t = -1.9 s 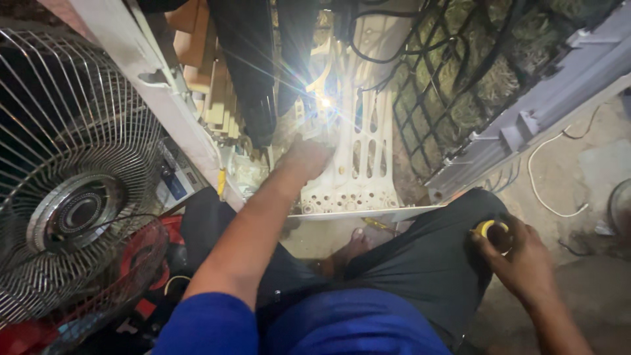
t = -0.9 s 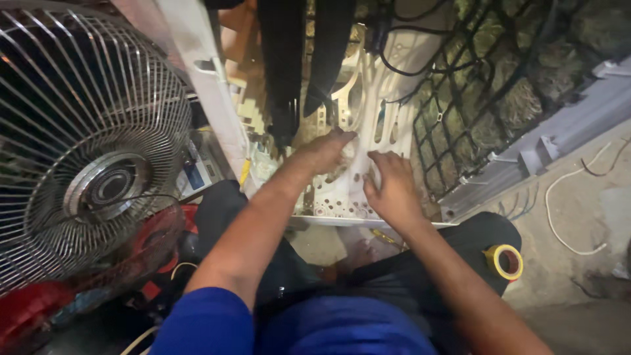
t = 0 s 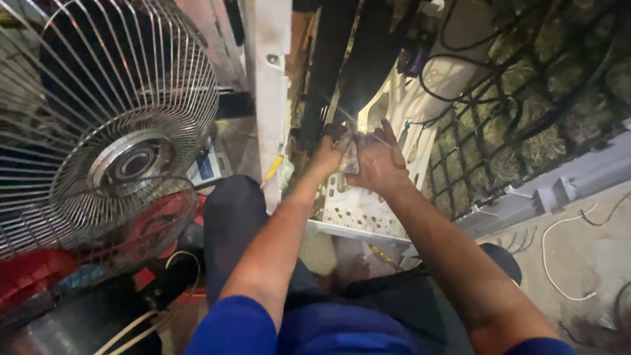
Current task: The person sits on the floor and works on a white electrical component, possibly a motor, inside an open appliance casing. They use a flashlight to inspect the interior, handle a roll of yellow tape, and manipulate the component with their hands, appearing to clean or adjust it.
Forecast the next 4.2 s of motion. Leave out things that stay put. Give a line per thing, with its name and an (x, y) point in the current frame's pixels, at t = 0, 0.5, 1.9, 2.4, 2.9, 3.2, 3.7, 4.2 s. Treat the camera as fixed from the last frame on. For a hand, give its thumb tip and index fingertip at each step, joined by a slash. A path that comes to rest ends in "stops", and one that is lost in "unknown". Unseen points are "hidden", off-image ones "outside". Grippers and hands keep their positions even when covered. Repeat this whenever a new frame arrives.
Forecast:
white water pump body: (346, 155) (336, 148) (316, 188) (318, 194) (341, 201) (340, 201) (329, 196) (325, 190)
cream plastic pump cover: hidden hidden (381, 233) (336, 256) (323, 243) stops
pump rotor with orange impeller: hidden hidden hidden hidden hidden hidden (352, 208) (401, 213)
left hand: (347, 138)/(338, 135) (333, 140)/(330, 141) (302, 165)/(320, 167) (301, 167)/(318, 170) (323, 182)/(332, 182) (325, 183)/(332, 183) (309, 170)/(325, 175) (309, 162)/(324, 166)
right hand: (348, 181)/(356, 131) (333, 168)/(342, 146) (385, 253)/(396, 216) (350, 255)/(350, 238) (363, 203)/(346, 225) (362, 205)/(349, 221) (354, 223)/(361, 196) (420, 222)/(406, 200)

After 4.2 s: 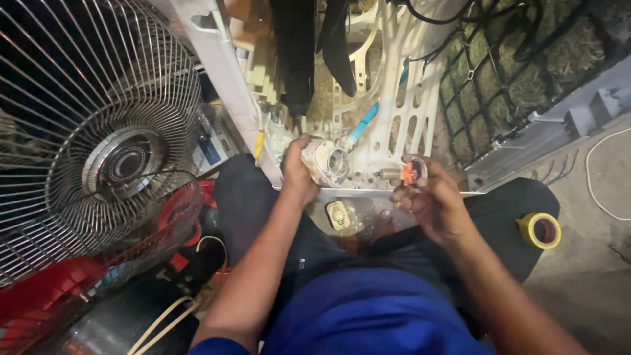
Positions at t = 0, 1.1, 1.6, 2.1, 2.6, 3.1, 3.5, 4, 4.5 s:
white water pump body: (325, 163) (353, 153) (358, 177) (321, 171) (322, 172) (325, 173) (331, 174) stops
pump rotor with orange impeller: (403, 174) (426, 171) (431, 168) (409, 170) (375, 169) (355, 173) (365, 175) (364, 176) (353, 176)
left hand: (304, 137)/(320, 138) (376, 160)/(360, 147) (374, 175)/(362, 164) (299, 150)/(317, 146) (298, 150)/(318, 147) (304, 151)/(324, 149) (307, 152)/(325, 151) stops
right hand: (424, 180)/(408, 160) (438, 166)/(432, 147) (443, 164)/(435, 142) (407, 171)/(410, 153) (368, 166)/(370, 152) (347, 184)/(356, 154) (367, 190)/(373, 161) (370, 195)/(373, 165) (349, 197)/(351, 160)

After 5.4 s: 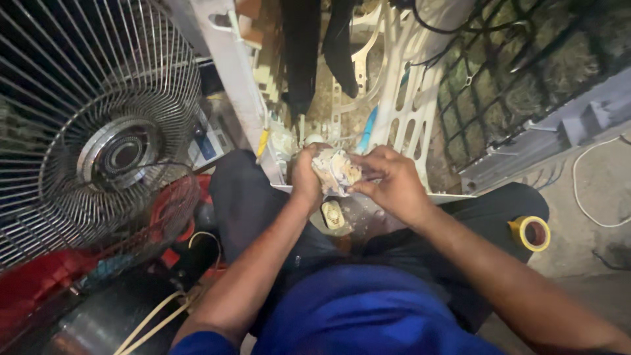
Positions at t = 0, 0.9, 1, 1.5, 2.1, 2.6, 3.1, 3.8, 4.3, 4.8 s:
white water pump body: (335, 172) (338, 173) (336, 167) (338, 173) (348, 173) (360, 180) (354, 173) (327, 159) (336, 149) (325, 155)
white power cord: hidden hidden hidden hidden hidden hidden (529, 232) (496, 250) (525, 224) (513, 224)
left hand: (311, 147)/(328, 148) (317, 153)/(334, 157) (314, 150)/(331, 151) (312, 152)/(328, 152) (346, 167)/(343, 157) (359, 175)/(354, 161) (351, 161)/(346, 160) (324, 139)/(318, 151) (329, 124)/(323, 139) (318, 132)/(312, 145)
right hand: (348, 189)/(346, 155) (355, 173)/(360, 148) (349, 185)/(358, 149) (364, 195)/(368, 170) (542, 194)/(547, 196) (502, 225)/(502, 217) (496, 232)/(500, 226) (497, 255)/(507, 256) (536, 231)/(539, 234) (519, 235)/(522, 236)

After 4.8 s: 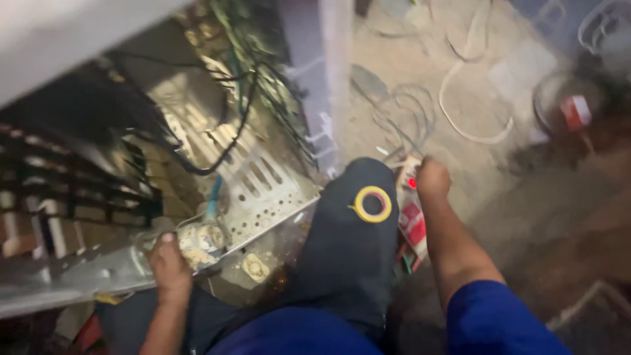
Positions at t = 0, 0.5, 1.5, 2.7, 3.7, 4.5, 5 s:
white water pump body: (197, 245) (231, 255) (245, 259) (273, 249) (265, 260) (259, 267) (258, 266)
left hand: (171, 238)/(182, 245) (210, 248)/(214, 246) (221, 254)/(219, 244) outside outside outside outside
right hand: (422, 165)/(426, 163) (446, 116)/(454, 106) (245, 276)/(242, 248) (285, 260)/(264, 235) (277, 275)/(262, 247) (270, 279)/(255, 252) (270, 280)/(254, 253)

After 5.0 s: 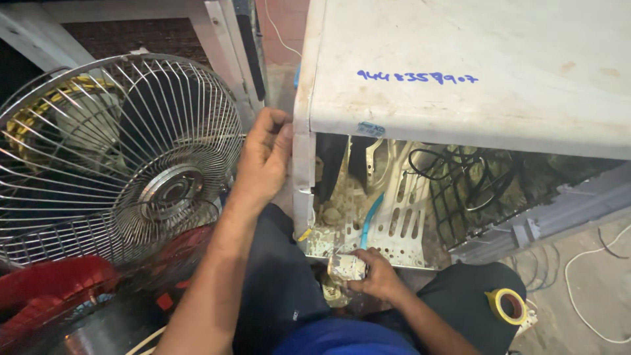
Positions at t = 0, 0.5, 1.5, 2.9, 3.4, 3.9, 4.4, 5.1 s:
white water pump body: (347, 267) (349, 265) (352, 254) (349, 252) (341, 245) (340, 240) (345, 240) (338, 249)
white air cooler casing: (434, 143) (434, 143) (434, 143) (418, 145) (441, 118) (445, 118) (449, 120) (424, 143)
left hand: (291, 129)/(292, 128) (295, 127)/(295, 115) (290, 111)/(289, 113) (297, 115)/(256, 74) (304, 28)/outside (326, 24)/outside (321, 37)/outside (312, 14)/outside
right hand: (349, 286)/(351, 255) (349, 283)/(351, 253) (352, 273)/(355, 242) (351, 271)/(356, 240) (346, 263)/(354, 229) (341, 256)/(350, 224) (344, 258)/(353, 225) (338, 267)/(345, 227)

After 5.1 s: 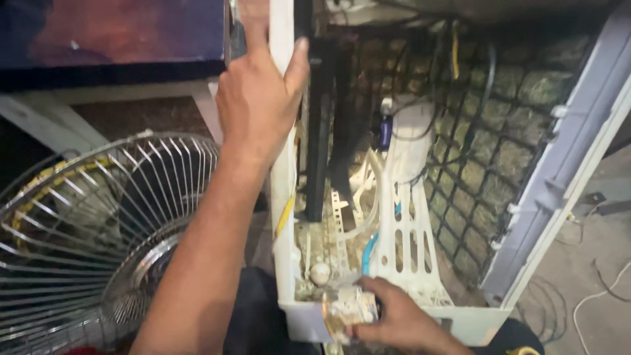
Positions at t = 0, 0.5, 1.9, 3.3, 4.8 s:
white water pump body: (350, 310) (363, 304) (347, 297) (344, 292) (347, 298)
white air cooler casing: (419, 163) (403, 224) stops
left hand: (301, 47)/outside (268, 203)/(262, 182) (327, 288)/(332, 265) (323, 281)/(330, 258) (329, 285)/(334, 260)
right hand: (353, 332)/(353, 283) (373, 313)/(372, 272) (373, 321)/(369, 269) (383, 305)/(385, 268) (386, 297)/(382, 285)

